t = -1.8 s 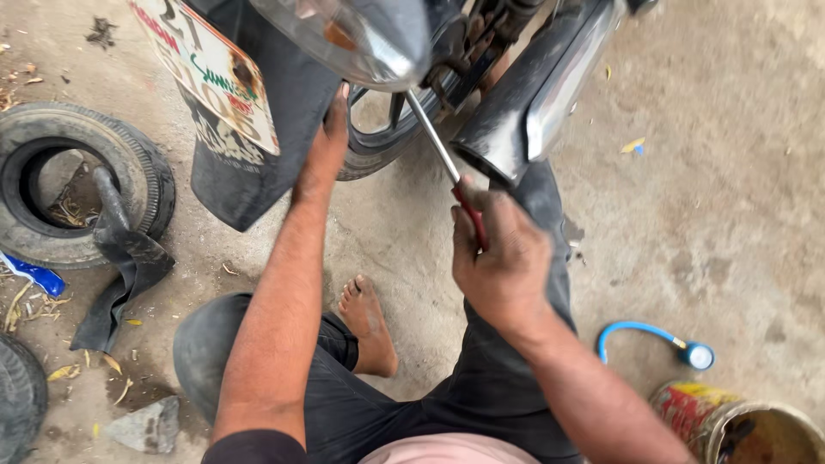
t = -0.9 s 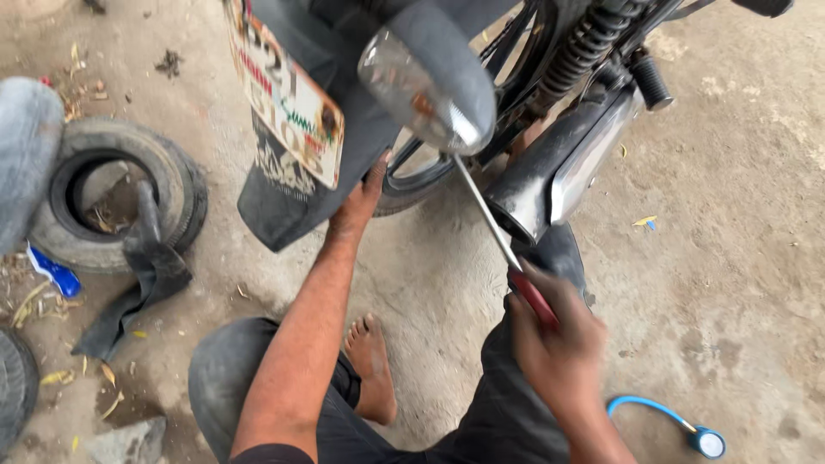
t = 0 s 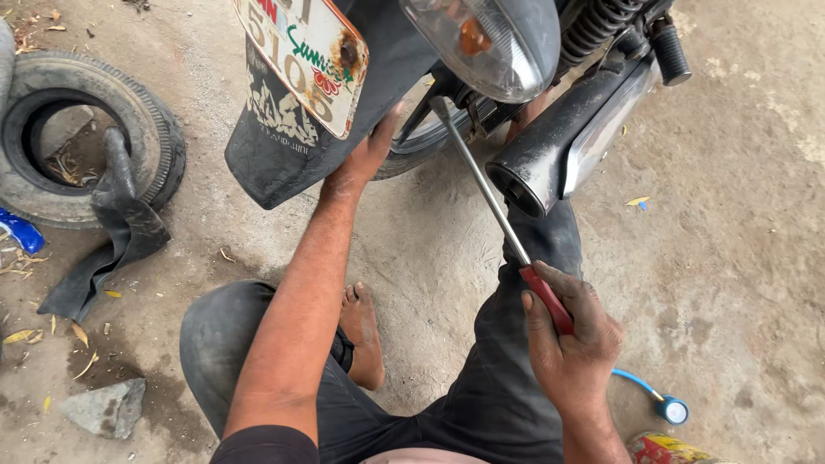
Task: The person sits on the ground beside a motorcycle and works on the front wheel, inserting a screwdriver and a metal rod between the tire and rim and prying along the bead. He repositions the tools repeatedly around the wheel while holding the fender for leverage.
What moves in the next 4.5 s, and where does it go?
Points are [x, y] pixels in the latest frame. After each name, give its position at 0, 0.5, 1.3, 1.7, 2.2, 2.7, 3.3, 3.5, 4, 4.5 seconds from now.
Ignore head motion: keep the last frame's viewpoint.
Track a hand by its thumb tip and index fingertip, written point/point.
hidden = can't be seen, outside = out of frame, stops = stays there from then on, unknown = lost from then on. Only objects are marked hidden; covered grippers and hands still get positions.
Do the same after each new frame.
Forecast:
red-handled screwdriver: [505, 223] [496, 212] [495, 197] [501, 176] [472, 174] [468, 199] [503, 153] [452, 153] [457, 149] [485, 146]
motorcycle wheel with black spokes: [425, 116] [436, 114] [422, 114] [420, 115] [419, 105] stops
left hand: [401, 111]/[373, 77] [380, 114]/[339, 95] [369, 126]/[313, 101] [382, 101]/[365, 76] [365, 111]/[332, 94] [387, 94]/[359, 72] [381, 95]/[351, 75] [380, 91]/[359, 67] [376, 104]/[344, 77] [380, 95]/[352, 81]
right hand: [521, 279]/[534, 249] [514, 280]/[530, 258] [517, 259]/[530, 238] [525, 224]/[539, 209] [499, 230]/[512, 210] [495, 272]/[510, 257] [491, 230]/[507, 233] [475, 222]/[489, 225] [477, 219]/[495, 225] [490, 211]/[510, 226]

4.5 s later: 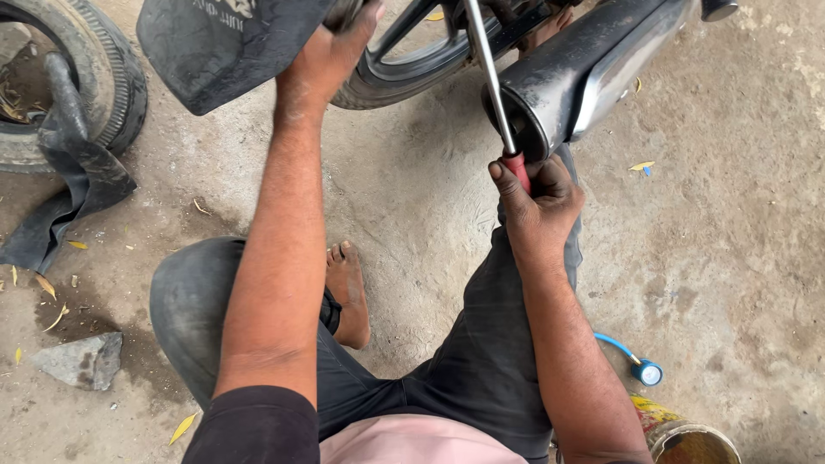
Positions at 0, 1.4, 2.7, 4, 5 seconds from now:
red-handled screwdriver: [495, 93] [433, 127] [353, 143] hidden [303, 134]
metal tire lever rod: hidden hidden hidden outside [546, 414]
motorcycle wheel with black spokes: [419, 39] [423, 36] [424, 40] hidden outside
left hand: [376, 21]/[342, 1] [372, 36]/outside [349, 61]/[333, 31] [236, 185]/[244, 165] [319, 163]/[318, 152]
right hand: [494, 169]/[514, 186] [457, 207]/[442, 220] [309, 146]/[305, 170] [508, 457]/outside [515, 424]/[531, 432]

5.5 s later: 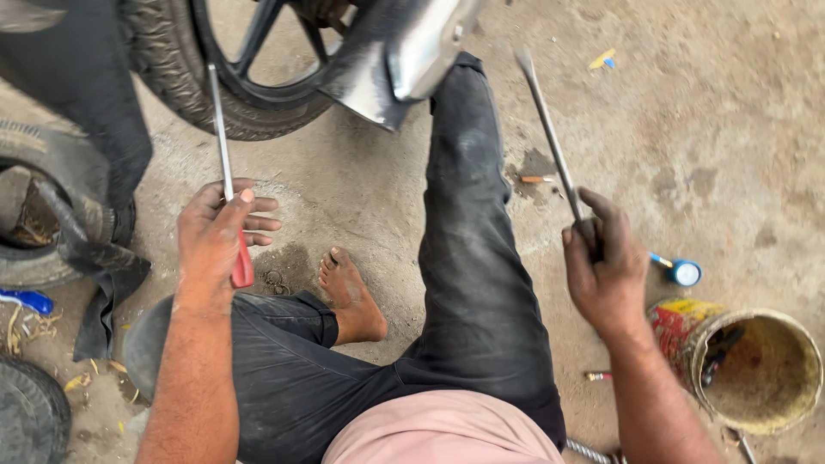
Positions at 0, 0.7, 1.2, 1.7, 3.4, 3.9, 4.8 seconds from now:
red-handled screwdriver: [228, 178] [251, 169] [251, 173] [252, 168] [284, 181] [278, 154] [274, 129]
metal tire lever rod: [556, 148] outside outside hidden hidden [389, 140] [235, 120]
left hand: [249, 194]/[252, 185] [283, 186]/[277, 173] [286, 196]/[280, 183] [296, 189]/[283, 173] [308, 178]/[304, 170] [326, 172]/[316, 170] [305, 166]/[320, 168]
right hand: [569, 234]/[583, 201] [435, 18]/outside [560, 27]/[562, 7] outside [397, 117]/[398, 125] [383, 145]/[394, 138] [265, 146]/[250, 171]

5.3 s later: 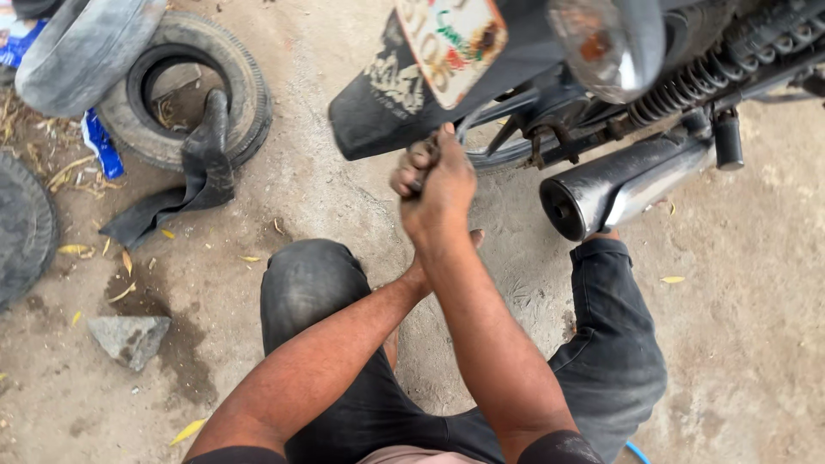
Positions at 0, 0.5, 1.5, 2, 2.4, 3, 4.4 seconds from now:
red-handled screwdriver: [455, 183] [462, 191] [459, 189] [446, 181] [441, 187] [450, 171] [428, 164]
metal tire lever rod: [445, 139] [497, 147] [556, 116] [567, 143] [605, 161] [603, 145] [605, 109]
left hand: [470, 240]/[463, 235] [488, 226]/[467, 208] [486, 223]/[466, 197] [462, 219]/[437, 222] [454, 214]/[442, 213] [450, 221]/[444, 189] [423, 199]/[424, 194]
right hand: [450, 132]/[436, 149] [479, 168]/[485, 167] [579, 163]/[586, 160] [570, 165]/[594, 167] [612, 151]/[631, 174] [598, 146]/[637, 137] [620, 106]/[640, 110]

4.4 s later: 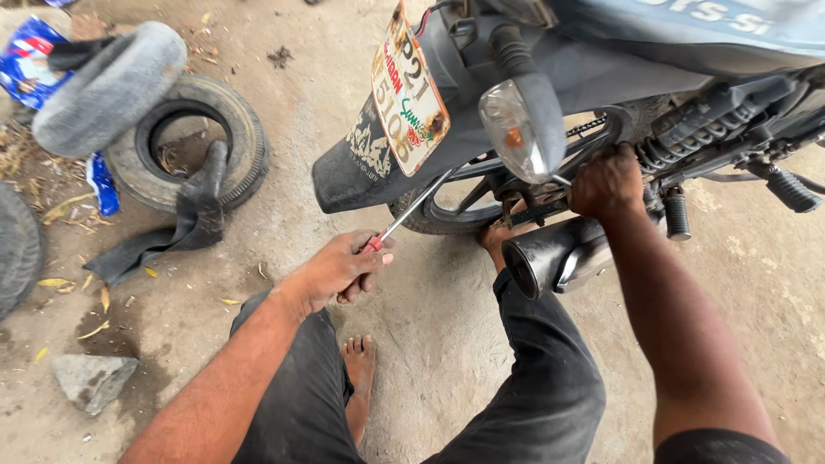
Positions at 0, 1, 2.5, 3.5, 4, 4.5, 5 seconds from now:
red-handled screwdriver: [397, 224] [455, 257] [477, 230] [481, 231] [481, 229] [479, 225] [477, 221]
left hand: [390, 257]/[393, 251] [480, 298]/[479, 304] [518, 274]/[508, 276] [526, 278]/[514, 279] [528, 266]/[515, 272] [505, 250]/[495, 257] [504, 237]/[498, 240]
right hand: [576, 181]/[595, 186] [578, 179]/[590, 178] [579, 175]/[594, 177] [576, 175]/[590, 175] [578, 173]/[595, 173] [583, 176]/[603, 174] [575, 169]/[588, 158]

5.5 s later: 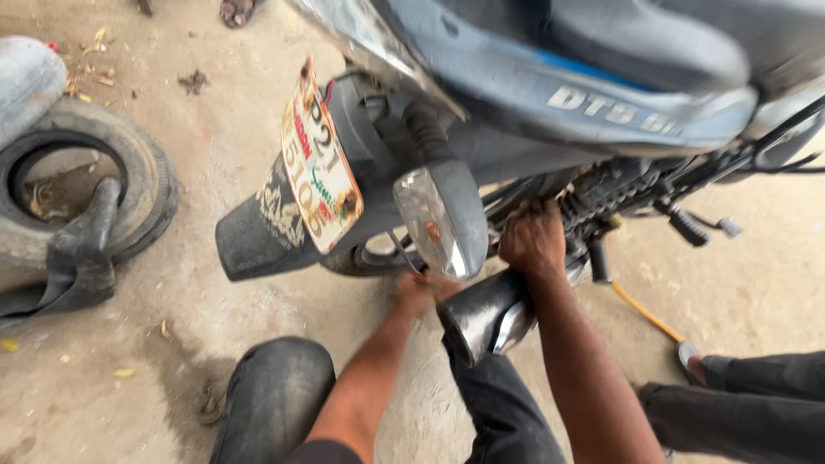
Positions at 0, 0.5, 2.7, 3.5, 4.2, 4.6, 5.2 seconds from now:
red-handled screwdriver: [410, 262] hidden [330, 317] [324, 390] [320, 440] [336, 400] [336, 400]
metal tire lever rod: hidden [447, 223] hidden hidden hidden [485, 226] [494, 231]
left hand: [429, 268]/[425, 274] [462, 282]/[452, 285] [292, 354]/[299, 354] [324, 409]/[324, 401] [341, 404]/[341, 386] [432, 290]/[446, 285] [441, 290]/[473, 284]
right hand: [509, 224]/[522, 224] [502, 235]/[511, 246] unknown

